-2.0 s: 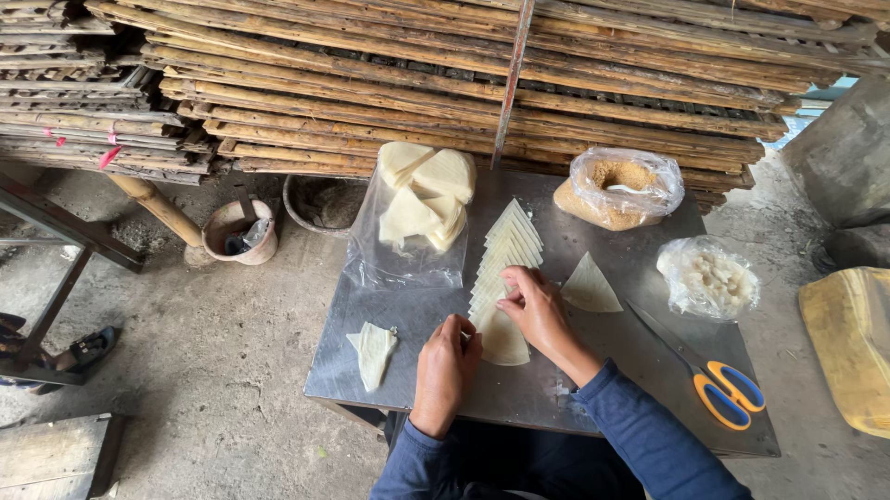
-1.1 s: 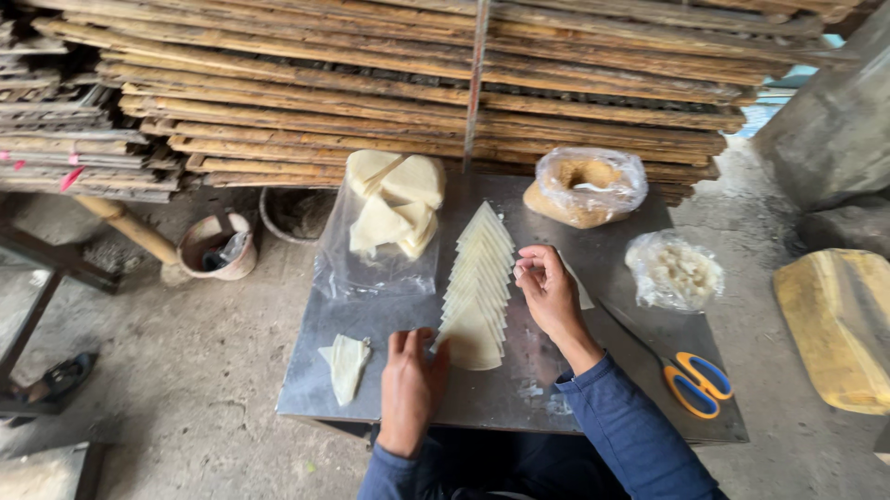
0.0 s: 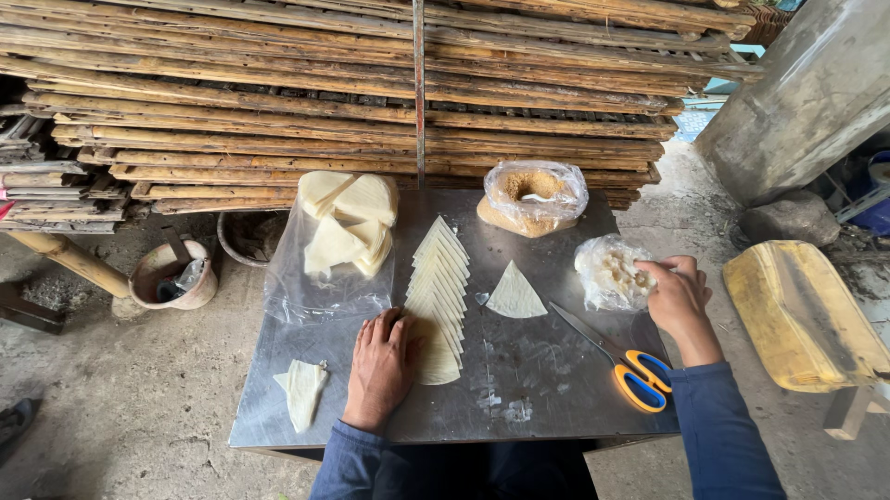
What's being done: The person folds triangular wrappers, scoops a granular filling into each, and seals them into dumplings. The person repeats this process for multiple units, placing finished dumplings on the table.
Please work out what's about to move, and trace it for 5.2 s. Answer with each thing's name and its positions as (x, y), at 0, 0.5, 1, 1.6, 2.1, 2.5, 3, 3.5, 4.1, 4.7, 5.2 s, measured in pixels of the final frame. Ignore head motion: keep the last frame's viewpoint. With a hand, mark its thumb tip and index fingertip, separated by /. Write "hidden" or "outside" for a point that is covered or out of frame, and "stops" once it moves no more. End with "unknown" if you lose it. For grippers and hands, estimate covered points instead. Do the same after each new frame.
right hand: (660, 291)/(636, 271) (653, 287)/(635, 258) (651, 279)/(629, 273) (656, 302)/(634, 287) (650, 288)/(637, 267) (637, 278)/(615, 261) (644, 273)/(625, 266) (511, 336)/(489, 316) (476, 326)/(435, 309) (474, 317)/(428, 314) (476, 279)/(436, 267)

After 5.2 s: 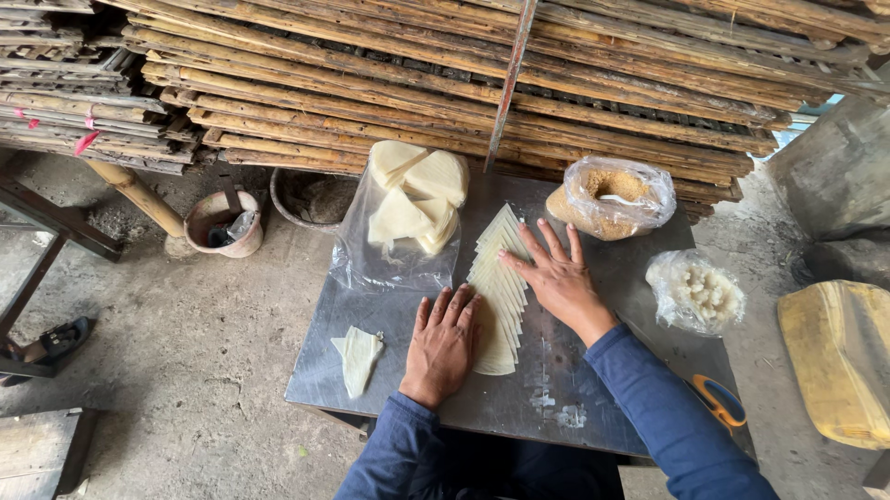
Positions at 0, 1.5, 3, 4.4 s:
left hand: (478, 325)/(474, 294) (473, 285)/(474, 266) (483, 286)/(477, 268) (481, 283)/(480, 261)
right hand: (540, 271)/(500, 253) (740, 296)/(705, 281) (733, 318)/(707, 295) (537, 271)/(508, 251)

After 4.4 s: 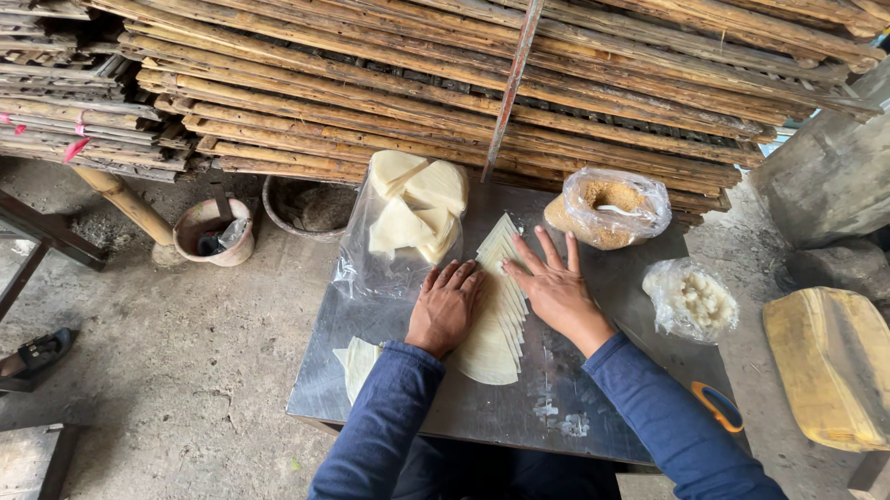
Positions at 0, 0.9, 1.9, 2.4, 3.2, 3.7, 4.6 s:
right hand: (535, 281)/(506, 262) (534, 249)/(500, 233) (550, 250)/(512, 230) (538, 235)/(512, 218) (537, 230)/(510, 215) (534, 229)/(517, 217) (658, 293)/(641, 271)

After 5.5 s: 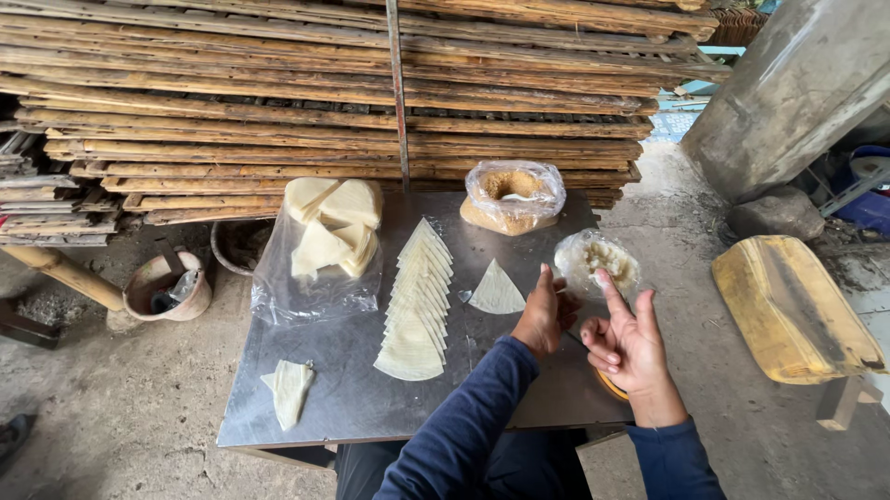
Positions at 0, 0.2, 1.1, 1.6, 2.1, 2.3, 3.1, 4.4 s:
single triangular wrapper: (496, 292) (496, 292) (496, 292) (496, 292) (496, 292) (484, 283) (508, 281) (464, 366)
left hand: (543, 269)/(569, 283) (537, 268)/(566, 285) (519, 271)/(567, 281) (514, 276)/(554, 284) (375, 375)/(367, 357) (360, 373)/(349, 358) (369, 375)/(355, 362) (453, 383)/(451, 368)
right hand: (656, 290)/(597, 272) (643, 282)/(588, 269) (562, 316)/(568, 289) (643, 319)/(602, 299) (515, 346)/(517, 304) (486, 315)/(467, 276) (508, 281)/(514, 246) (514, 207)/(508, 179)

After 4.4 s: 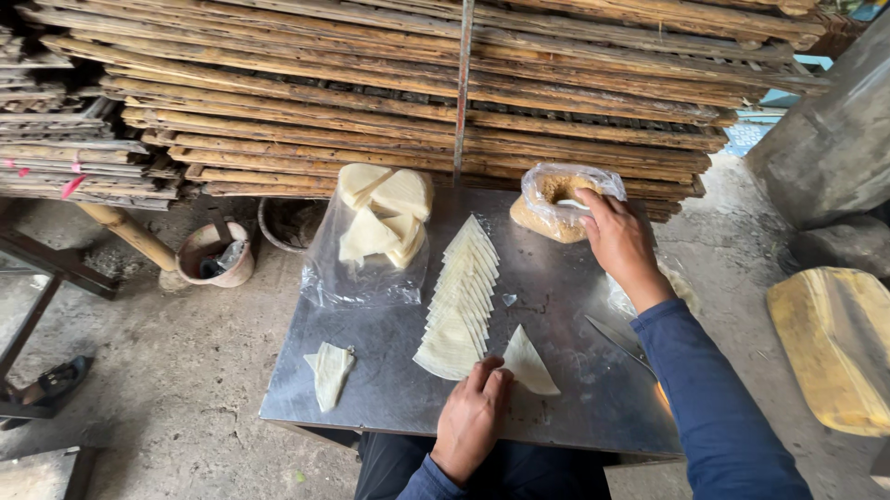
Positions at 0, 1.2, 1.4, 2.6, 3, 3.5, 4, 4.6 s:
white plastic spoon: (573, 204) (598, 202) (590, 185) (600, 197) (602, 254) (549, 384) (545, 388) (538, 384)
left hand: (506, 389)/(505, 374) (492, 390)/(490, 378) (491, 388)/(489, 379) (493, 387)/(489, 377) stops
right hand: (583, 218)/(580, 189) (624, 201)/(645, 190) (608, 194)/(606, 183) (627, 201)/(649, 193) (635, 264)/(657, 251) (585, 392)/(595, 378) (581, 406)/(589, 401) (567, 399)/(570, 393)

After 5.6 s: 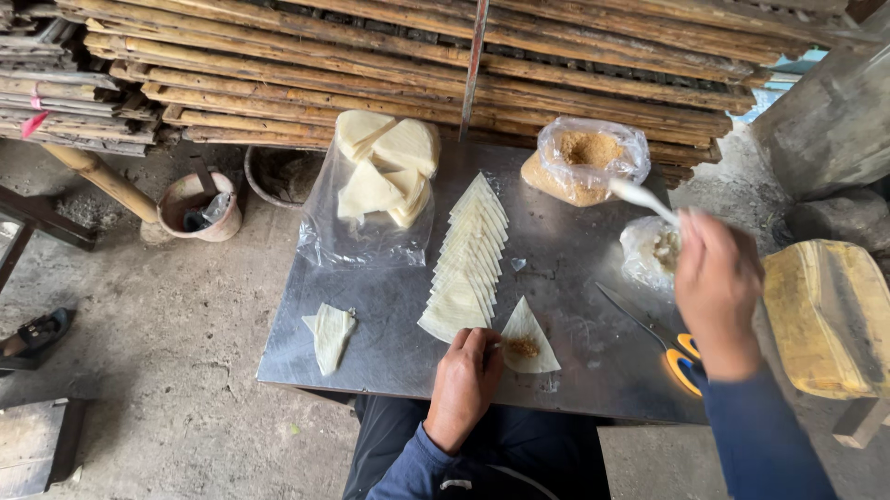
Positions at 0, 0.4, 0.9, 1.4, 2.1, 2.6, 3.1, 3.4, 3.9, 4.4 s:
white plastic spoon: (649, 201) (591, 158) stops
orange and blue scissors: (666, 347) (666, 347) (670, 348) (685, 369) outside (576, 429) hidden hidden hidden hidden
left hand: (497, 350)/(494, 337) (502, 350)/(499, 338) (502, 354)/(501, 339) (502, 354)/(502, 340) (502, 355)/(502, 343) (503, 355)/(502, 343) (492, 342)/(491, 329) (504, 348)/(505, 336) (503, 415)/(504, 413) (495, 372)/(495, 366)
right hand: (685, 229)/(699, 219) (617, 180)/(600, 143) (695, 376)/(701, 343) (698, 402)/(721, 380) outside (589, 436)/(594, 431) (534, 342)/(539, 336) (526, 321)/(530, 316) (522, 305)/(526, 301) (520, 308)/(523, 303)

